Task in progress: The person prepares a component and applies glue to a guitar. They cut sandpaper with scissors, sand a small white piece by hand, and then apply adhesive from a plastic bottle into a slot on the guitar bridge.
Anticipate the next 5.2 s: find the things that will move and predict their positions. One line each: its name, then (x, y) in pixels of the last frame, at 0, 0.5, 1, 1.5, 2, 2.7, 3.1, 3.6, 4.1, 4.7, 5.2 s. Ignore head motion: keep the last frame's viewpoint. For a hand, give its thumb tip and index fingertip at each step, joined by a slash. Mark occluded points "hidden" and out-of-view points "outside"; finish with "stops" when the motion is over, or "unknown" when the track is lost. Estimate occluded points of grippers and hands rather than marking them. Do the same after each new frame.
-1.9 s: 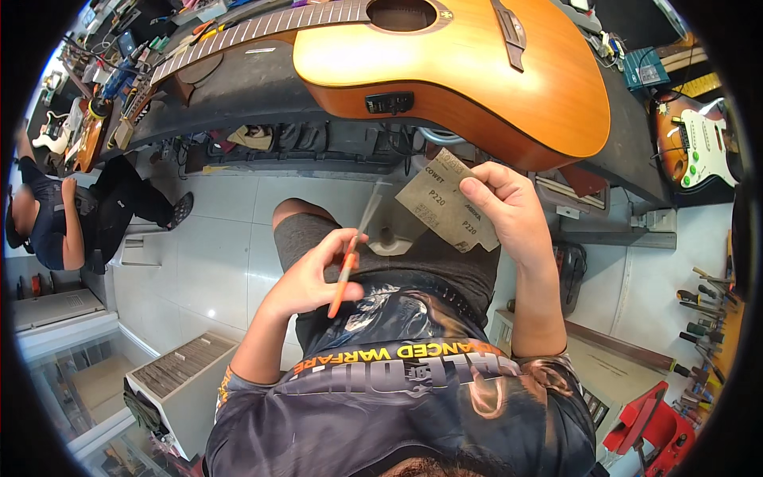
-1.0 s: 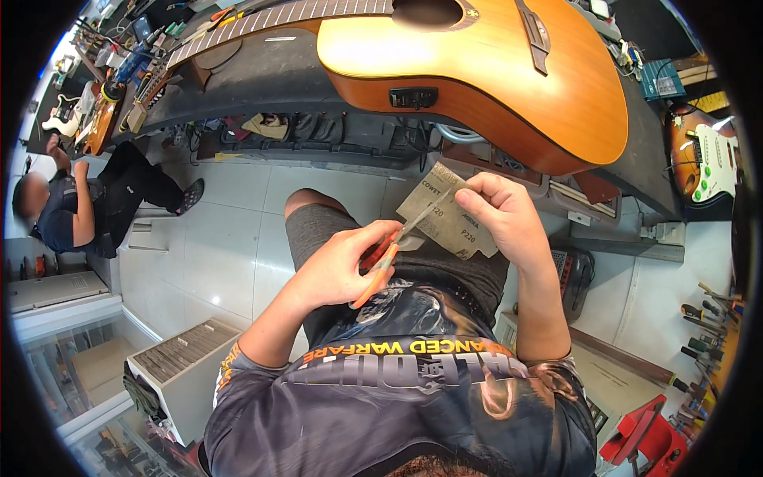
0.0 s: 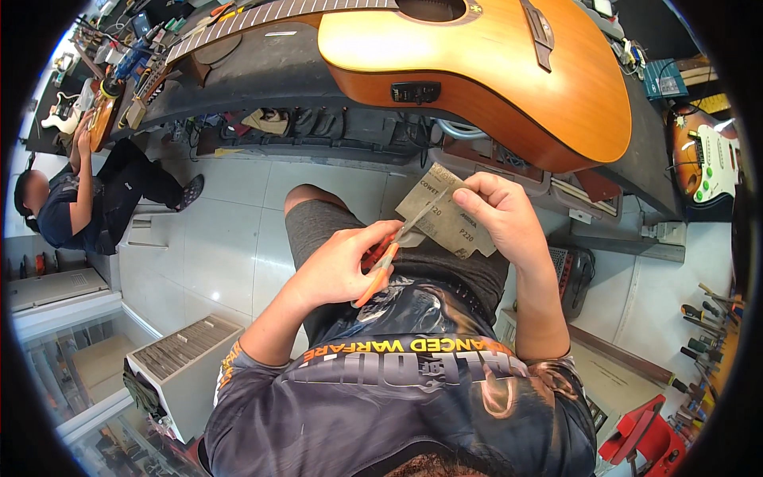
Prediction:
orange-handled scissors: (392, 246) (392, 246) (391, 247) (392, 248) (393, 250) (394, 251) (393, 251) (394, 254) (393, 255) (394, 252) (190, 106)
P220 sandpaper sheet: (453, 215) (452, 216) (452, 216) (453, 217) (455, 227) (455, 228) (458, 225) (463, 232) (464, 234) (470, 237) (584, 54)
small sandpaper strip: hidden hidden hidden hidden (421, 200) (422, 200) (422, 203) (422, 211) (421, 213) (436, 195) outside
left hand: (382, 265)/(399, 226) (381, 269)/(400, 223) (380, 268)/(401, 225) (383, 267)/(398, 226) (385, 273)/(400, 229) (389, 267)/(400, 235) (389, 267)/(400, 233) (387, 272)/(400, 237) (390, 275)/(400, 244) (385, 273)/(395, 240) (210, 118)/(216, 64)
right hand: (457, 190)/(452, 196) (456, 191)/(452, 198) (456, 191)/(452, 196) (457, 190)/(453, 197) (451, 197)/(449, 204) (454, 197)/(451, 205) (466, 196)/(457, 174) (461, 212)/(443, 190) (460, 215)/(439, 191) (467, 217)/(447, 189) (603, 33)/outside

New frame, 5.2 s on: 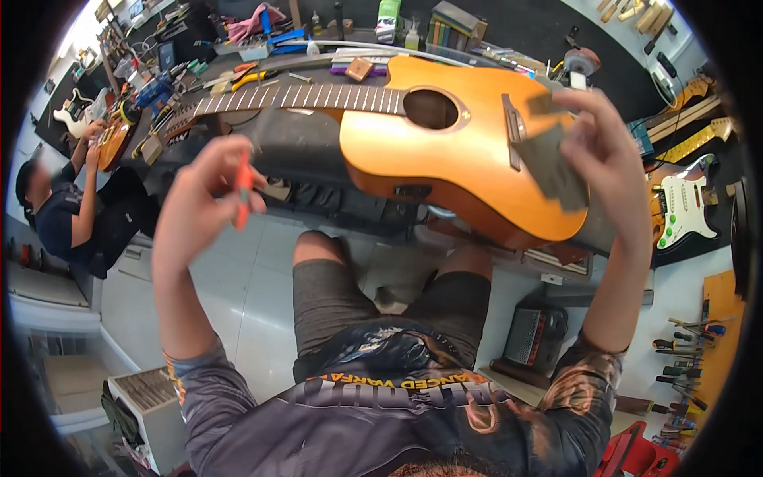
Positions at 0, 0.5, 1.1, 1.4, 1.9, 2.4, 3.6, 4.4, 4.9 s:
orange-handled scissors: (243, 185) (291, 63) (292, 81) hidden hidden hidden hidden hidden hidden
P220 sandpaper sheet: (551, 167) (518, 32) hidden hidden hidden hidden hidden hidden hidden
small sandpaper strip: (545, 105) (602, 148) (650, 198) (519, 365) (500, 423) (478, 438) (448, 428) hidden hidden
clear plastic drawer with tools and pencils: hidden hidden hidden hidden (569, 472) (559, 474) outside outside (512, 475)
left hand: (249, 191)/(259, 143) (278, 73)/(290, 62) (303, 29)/(306, 22) (498, 364)/(524, 342) (495, 418)/(502, 415) (470, 438)/(479, 434) (468, 431)/(467, 433) (466, 434)/(462, 435) (481, 461)/(477, 463)
right hand: (570, 145)/(559, 100) (522, 26)/(510, 15) (643, 198)/(654, 178) (517, 379)/(532, 371) (539, 448)/(550, 443) outside/(559, 471) outside outside outside

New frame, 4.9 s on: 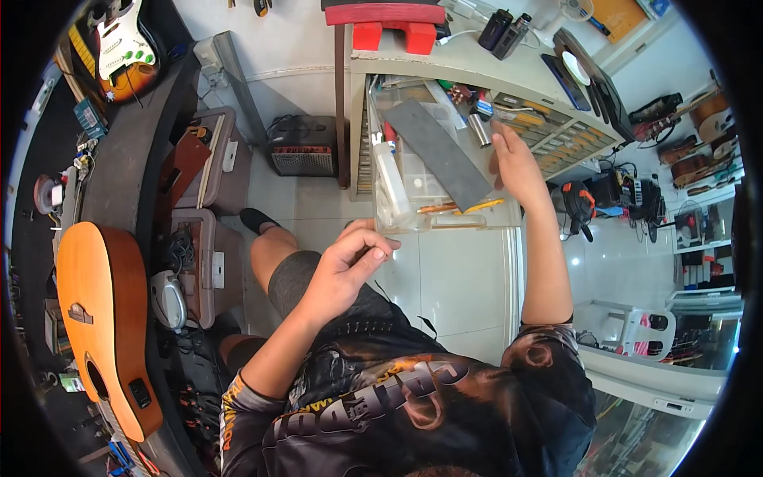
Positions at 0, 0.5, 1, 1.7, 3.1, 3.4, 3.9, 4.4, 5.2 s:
clear plastic drawer with tools and pencils: (439, 161) (444, 189) (439, 184) (438, 157) (426, 107) (428, 89) stops
clear plastic drawer with white cable and blue pack: (527, 109) (527, 109) (527, 109) (527, 109) (527, 109) (527, 109) (529, 110) (531, 111) (530, 160)
left hand: (384, 251)/(390, 255) (384, 283)/(391, 288) (379, 274)/(389, 277) (374, 239)/(383, 239) (396, 223)/(405, 225) (396, 248)/(402, 251) (400, 253)/(406, 257) (391, 254)/(397, 258) (398, 257)/(402, 262)
right hand: (497, 134)/(492, 128) (500, 159)/(496, 147) (507, 161)/(493, 152) (507, 173)/(491, 158) (446, 129)/(451, 112) (506, 105)/(508, 109) (533, 104)/(526, 103) (517, 126)/(522, 108) (541, 200)/(540, 186)

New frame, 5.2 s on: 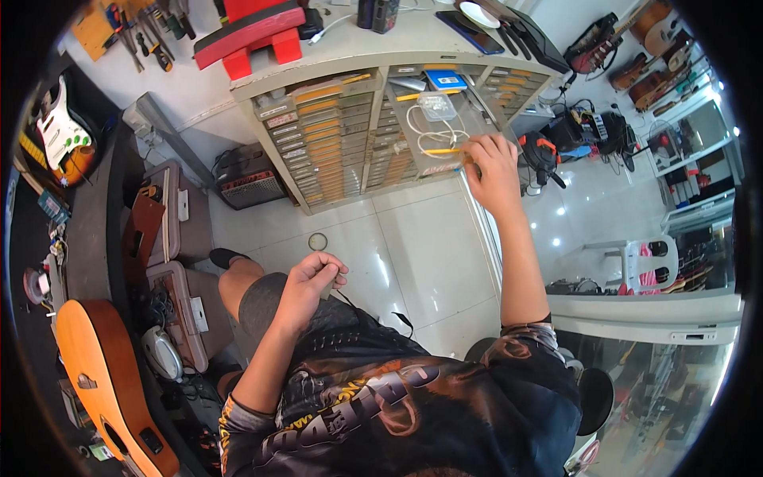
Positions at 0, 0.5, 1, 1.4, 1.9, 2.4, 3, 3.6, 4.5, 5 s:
small sandpaper strip: (327, 287) (330, 283) (318, 285) (315, 288) (319, 289) (322, 288) (321, 286) (303, 265) (211, 321) (200, 350)
clear plastic drawer with white cable and blue pack: (446, 123) (444, 133) (444, 133) (444, 133) (444, 133) (444, 133) (453, 128) (439, 90) hidden hidden
small clear packet of parts: (436, 107) (436, 107) (440, 117) (450, 128) (450, 128) (450, 128) (450, 128) (450, 128) hidden hidden
small silver-white block: (408, 83) (408, 83) (408, 83) (408, 83) (403, 90) (442, 95) (468, 182) (357, 244) (199, 335) (192, 365)
left hand: (335, 262)/(341, 265) (335, 259)/(341, 262) (322, 259)/(328, 262) (321, 261)/(327, 263) (322, 265)/(329, 261) (330, 266)/(332, 260) (325, 259)/(327, 258) (303, 258)/(302, 252) (199, 319)/(198, 307) (205, 353)/(192, 339)
right hand: (473, 159)/(466, 145) (449, 99)/(446, 93) (429, 91)/(430, 89) (422, 90)/(432, 83) (414, 94)/(419, 83) (465, 103)/(461, 93) (480, 170)/(479, 184) (440, 102)/(444, 108) (207, 317)/(189, 298) (198, 346)/(189, 332)

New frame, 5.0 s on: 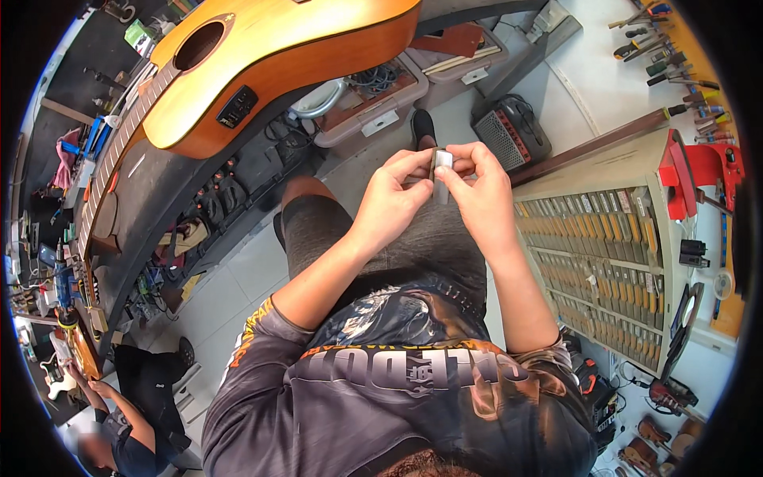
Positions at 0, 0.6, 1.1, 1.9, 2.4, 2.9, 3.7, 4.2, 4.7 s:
small sandpaper strip: (432, 167) (446, 170) (437, 190) (441, 181) (448, 176) (480, 163) (442, 180) hidden hidden
small silver-white block: (442, 174) (434, 185) (426, 184) (433, 172) (437, 168) (412, 167) (413, 176) (421, 177) (423, 185)
left hand: (433, 176)/(441, 155) (438, 194)/(441, 163) (427, 185)/(430, 166) (426, 181)/(423, 171) (426, 173)/(423, 172) (397, 170)/(428, 154) (416, 192)/(429, 164) (421, 184)/(433, 180) (415, 180)/(439, 171)
right hand: (441, 167)/(450, 151) (455, 155)/(454, 147) (444, 168)/(440, 165) (439, 171)/(443, 164) (447, 170)/(459, 157) (492, 150)/(491, 139) (425, 184)/(423, 140) (430, 190)/(432, 147) (434, 188)/(433, 144)

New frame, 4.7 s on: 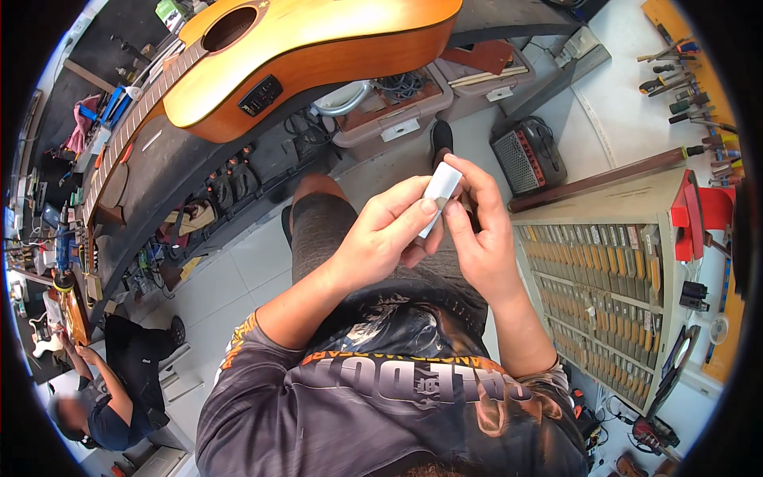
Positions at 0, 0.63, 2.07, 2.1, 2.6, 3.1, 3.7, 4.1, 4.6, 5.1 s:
small silver-white block: (438, 198) (432, 204) (418, 207) (419, 206) (414, 208) (411, 202) (410, 191) (409, 200) (406, 210) (402, 190)
left hand: (431, 193)/(456, 186) (428, 201)/(456, 186) (422, 198)/(438, 203) (421, 195)/(438, 202) (420, 204)/(440, 196) (422, 201)/(434, 188) (416, 189)/(424, 189) (400, 190)/(426, 169) (414, 203)/(420, 192) (408, 184)/(426, 177)
right hand: (448, 202)/(453, 158) (452, 199)/(442, 159) (436, 205)/(424, 168) (436, 204)/(425, 166) (431, 204)/(419, 165) (428, 197)/(421, 163) (420, 211)/(421, 170) (428, 198)/(423, 157) (425, 212)/(413, 168) (431, 199)/(413, 167)

